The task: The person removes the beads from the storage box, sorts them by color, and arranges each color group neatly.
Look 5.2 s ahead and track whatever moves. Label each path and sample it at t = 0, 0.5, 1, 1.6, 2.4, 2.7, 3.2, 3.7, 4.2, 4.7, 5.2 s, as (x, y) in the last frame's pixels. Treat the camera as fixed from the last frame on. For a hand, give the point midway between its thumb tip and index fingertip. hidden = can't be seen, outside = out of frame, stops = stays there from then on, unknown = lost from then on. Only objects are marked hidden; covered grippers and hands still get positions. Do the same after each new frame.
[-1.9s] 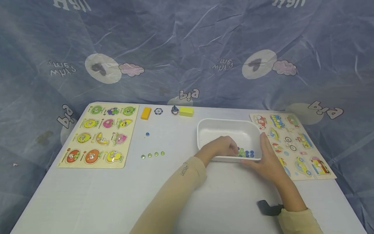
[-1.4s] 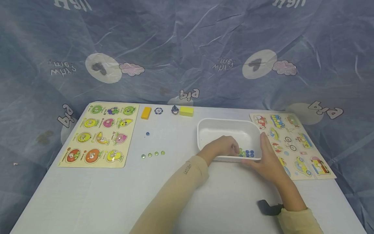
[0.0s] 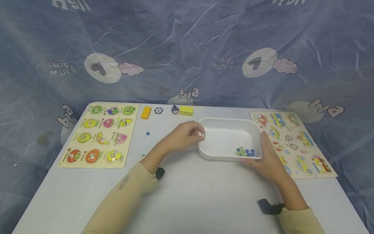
green glass bead: (203, 135) (168, 142) (169, 150) stops
left hand: (208, 136) (173, 143) (173, 151) (174, 153) (225, 144) (238, 144) (245, 148) (246, 152) (243, 149) (243, 153) (242, 141)

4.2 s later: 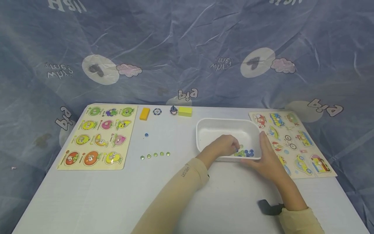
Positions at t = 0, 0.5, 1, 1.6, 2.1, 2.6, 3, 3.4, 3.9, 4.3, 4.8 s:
blue glass bead: hidden hidden (235, 140) (189, 135) (153, 133) stops
left hand: (242, 149) (242, 153) (241, 141) (195, 136) (159, 134) (157, 133) (158, 135) (159, 132) (194, 130) (230, 145) (238, 153)

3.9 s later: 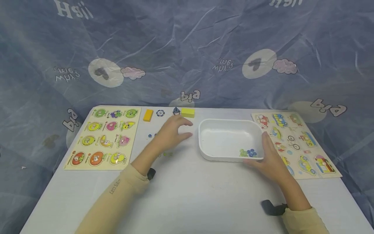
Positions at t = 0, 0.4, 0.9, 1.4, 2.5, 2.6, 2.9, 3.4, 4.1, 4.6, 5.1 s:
green glass bead: hidden hidden hidden hidden hidden hidden (241, 139) (198, 128) (179, 147) (178, 152) (178, 153)
left hand: (196, 130) (232, 145) (241, 153) (242, 156) (246, 154) (247, 151) (246, 141) (203, 130) (184, 149) (183, 154) (183, 153)

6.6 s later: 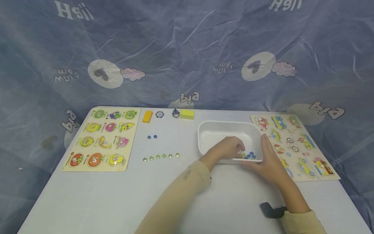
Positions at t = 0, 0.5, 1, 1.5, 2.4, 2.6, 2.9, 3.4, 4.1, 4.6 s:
green glass bead: hidden hidden hidden hidden (215, 137) (193, 137) (159, 148) (144, 165) (142, 170) (142, 170)
left hand: (248, 154) (247, 156) (246, 154) (246, 155) (219, 139) (199, 138) (166, 150) (149, 167) (146, 171) (147, 171)

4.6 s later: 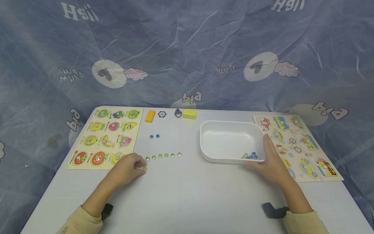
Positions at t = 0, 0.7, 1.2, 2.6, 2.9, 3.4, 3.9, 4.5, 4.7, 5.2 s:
green glass bead: hidden hidden hidden hidden (244, 147) (235, 132) (183, 136) (156, 157) (154, 162) (154, 166)
left hand: (149, 170) (203, 161) (243, 151) (243, 158) (250, 149) (240, 134) (189, 138) (161, 159) (159, 163) (159, 168)

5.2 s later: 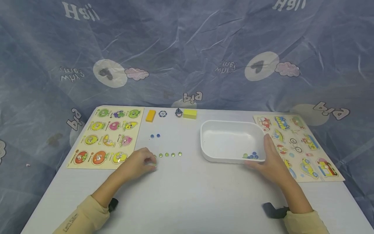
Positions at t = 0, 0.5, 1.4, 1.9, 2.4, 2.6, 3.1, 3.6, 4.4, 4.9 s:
blue glass bead: hidden hidden hidden hidden hidden hidden hidden hidden (246, 149) (243, 138)
left hand: (160, 167) (160, 168) (199, 157) (244, 149) (252, 153) (251, 156) (249, 158) (248, 159) (251, 152) (247, 139)

